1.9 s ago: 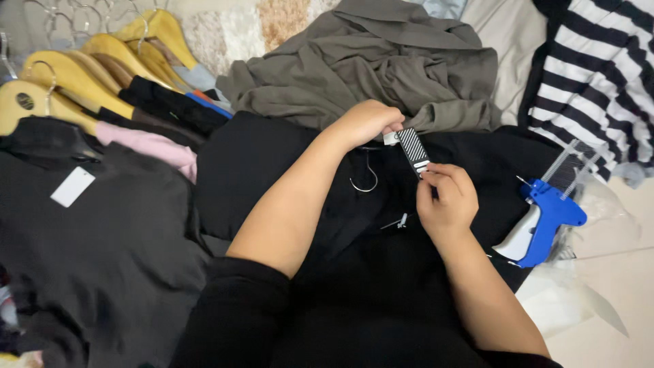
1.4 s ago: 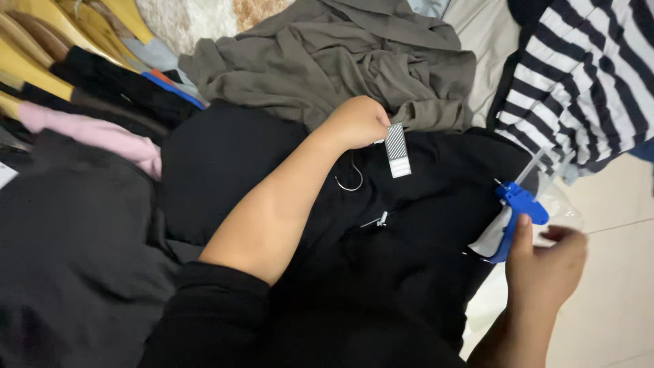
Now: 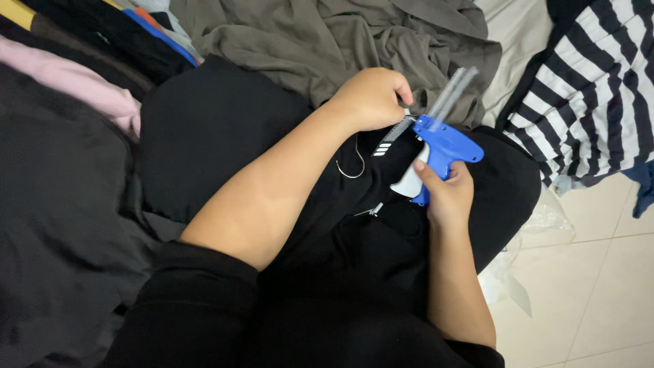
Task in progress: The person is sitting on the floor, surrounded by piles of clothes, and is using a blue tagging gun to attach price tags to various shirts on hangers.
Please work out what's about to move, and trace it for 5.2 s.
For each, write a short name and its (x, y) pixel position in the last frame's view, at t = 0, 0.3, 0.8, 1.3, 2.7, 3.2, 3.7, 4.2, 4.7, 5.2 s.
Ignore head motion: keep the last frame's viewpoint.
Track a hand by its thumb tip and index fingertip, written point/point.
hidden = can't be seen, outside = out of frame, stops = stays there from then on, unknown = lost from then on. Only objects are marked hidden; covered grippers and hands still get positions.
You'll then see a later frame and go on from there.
blue tagging gun: (439, 153) (452, 154) (450, 165) (443, 157) (436, 155) (444, 151) (438, 149) (444, 147) stops
olive shirt on hanger: (342, 46) (344, 47) (349, 48) (350, 50) (350, 42) (361, 39) (352, 43) (354, 44) stops
striped price tag: (393, 136) (429, 117) (413, 146) (411, 125) (412, 117) (421, 113) (418, 111) (415, 110) (412, 109) (419, 130)
left hand: (395, 114)/(410, 110) (376, 119)/(386, 115) (393, 110)/(411, 122) (393, 114)/(414, 122) (405, 122)/(407, 116) (419, 120)/(414, 112) (410, 135)/(412, 121) (411, 133)/(412, 125) (412, 122)/(401, 108) (414, 114)/(415, 104)
right hand: (419, 166)/(435, 171) (434, 178)/(440, 167) (427, 185)/(426, 174) (417, 170)/(423, 162) (404, 157)/(421, 177) (417, 163)/(427, 162) (410, 159)/(418, 159) (444, 154)/(423, 170) (440, 151)/(424, 155) (448, 157)/(420, 158)

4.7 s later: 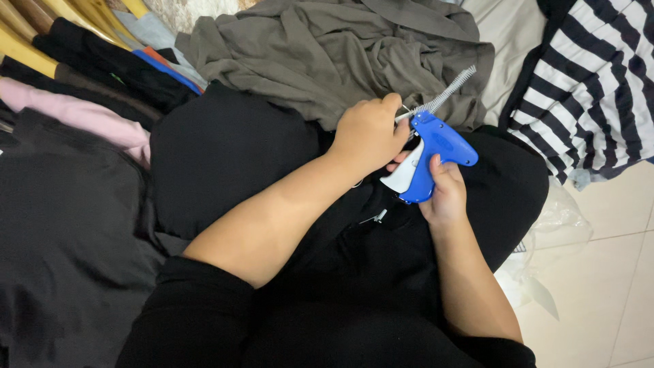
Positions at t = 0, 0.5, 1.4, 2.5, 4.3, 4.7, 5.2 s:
blue tagging gun: (436, 151) (440, 153) (522, 220) stops
olive shirt on hanger: (345, 59) (347, 59) (358, 36) (392, 67) outside outside (21, 187)
striped price tag: (405, 117) (412, 136) (398, 107) hidden outside outside outside
left hand: (405, 129)/(395, 116) (407, 122)/(407, 112) (395, 115)/(394, 111) (327, 144)/(364, 121) outside (66, 281)/(27, 250) (335, 110)/(339, 80)
right hand: (433, 156)/(418, 161) (441, 162)/(415, 164) (521, 223)/(517, 256) (565, 269)/(608, 268) unknown

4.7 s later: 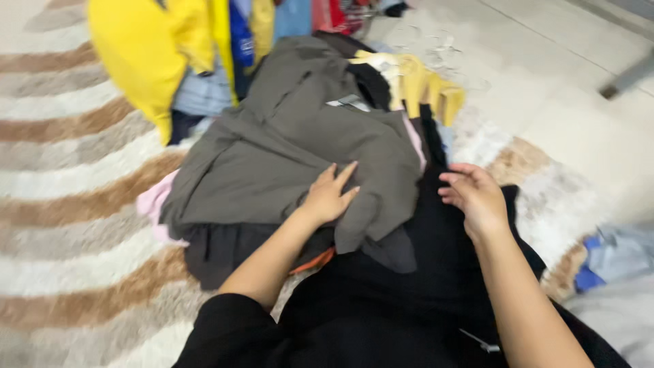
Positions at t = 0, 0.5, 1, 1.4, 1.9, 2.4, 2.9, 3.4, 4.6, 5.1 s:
olive shirt on hanger: (296, 153) (360, 144) stops
black-and-white striped T-shirt on hanger: outside outside outside outside outside (650, 268) (614, 254) (592, 247) (615, 263) (604, 266)
black shirt on wooden hanger: outside outside outside outside outside outside (649, 235) (625, 240) (606, 278) (606, 278)
left hand: (353, 196)/(353, 170) (605, 234)/(618, 223) (566, 247)/(561, 236) (572, 247)/(563, 234) (639, 203)/(612, 205) (558, 239)/(538, 220) (572, 224)/(558, 202) (593, 229)/(582, 219) (590, 277)/(582, 277) (580, 263)/(571, 267)
right hand: (452, 185)/(455, 171) outside outside outside (651, 260)/(640, 259) (509, 290)/(517, 266) outside (628, 255)/outside (601, 285)/(596, 282) (566, 274)/(578, 275)

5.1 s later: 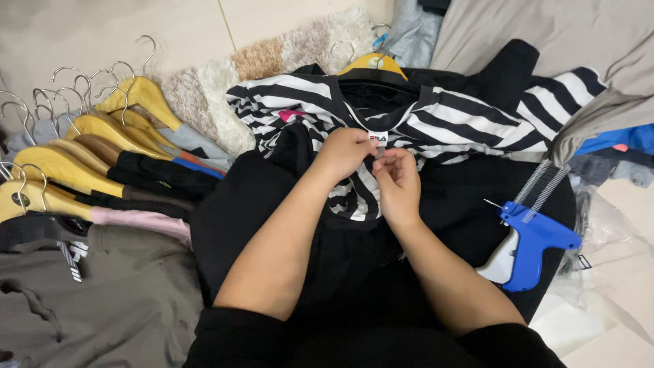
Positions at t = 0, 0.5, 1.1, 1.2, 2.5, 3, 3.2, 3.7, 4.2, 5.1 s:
blue tagging gun: (531, 238) (531, 238) (531, 238) (531, 238) (531, 238) (531, 238) (531, 238) (531, 238) (472, 188) (428, 176)
striped price tag: hidden hidden hidden hidden (444, 254) (378, 180) (377, 182) (378, 183) (378, 179) (374, 176)
black-and-white striped T-shirt on hanger: (393, 133) (405, 127) (399, 137) (394, 136) (396, 150) (394, 144) (391, 149) (388, 151) (384, 149) (369, 146)
left hand: (377, 147)/(378, 155) (378, 130)/(374, 127) (365, 144)/(357, 141) (359, 146)/(353, 144) (376, 165)/(373, 158) (377, 166)/(384, 161) (387, 168)/(387, 163) (383, 169)/(382, 166) (374, 163)/(375, 163) (367, 159)/(376, 164)
right hand: (379, 169)/(387, 158) (377, 176)/(385, 163) outside outside (454, 285)/(459, 296) (373, 205)/(375, 211) (373, 211)/(376, 212) (537, 281)/(581, 291) (441, 213)/(464, 208) (407, 195)/(425, 194)

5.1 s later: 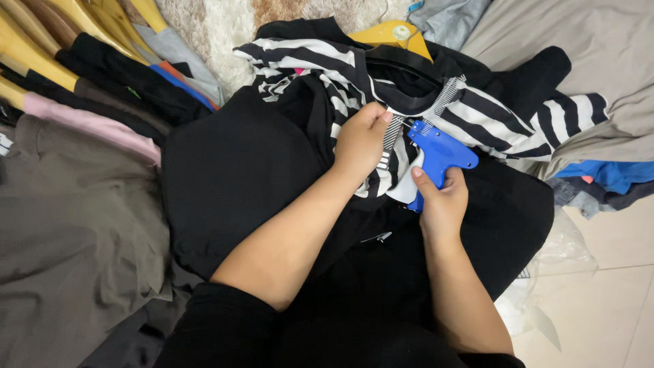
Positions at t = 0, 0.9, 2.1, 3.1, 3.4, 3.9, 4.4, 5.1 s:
left hand: (387, 121)/(393, 130) (390, 120)/(392, 131) (391, 118)/(394, 129) (391, 116)/(397, 119) (402, 124)/(398, 124) (412, 137)/(389, 111) (396, 130)/(397, 117) (394, 128)/(398, 115)

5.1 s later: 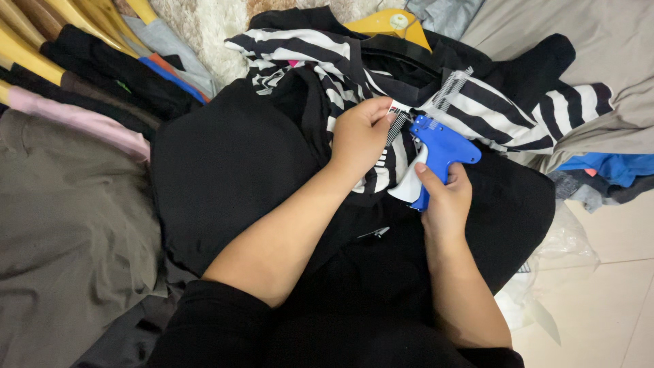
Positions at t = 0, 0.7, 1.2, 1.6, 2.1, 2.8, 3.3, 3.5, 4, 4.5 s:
blue tagging gun: (441, 153) (439, 150) (433, 151) (428, 151) (432, 146) (438, 130) (438, 130) (438, 128) (438, 131) (490, 186)
striped price tag: (391, 136) (395, 132) (395, 129) (395, 144) (395, 142) (394, 136) (395, 136) (397, 134) (396, 135) (379, 130)
left hand: (390, 122)/(394, 109) (392, 121)/(394, 110) (390, 122)/(394, 112) (390, 129)/(400, 120) (389, 118)/(396, 112) (391, 121)/(388, 111) (393, 117)/(396, 103) (394, 119)/(397, 102) (394, 117)/(398, 109) (362, 108)/(372, 113)
right hand: (420, 168)/(434, 170) (420, 163)/(430, 162) (414, 170)/(429, 161) (415, 171)/(424, 150) (422, 165)/(426, 149) (436, 158)/(431, 132) (432, 152)/(417, 136) (431, 143)/(421, 138) (439, 144)/(428, 134) (494, 203)/(468, 194)

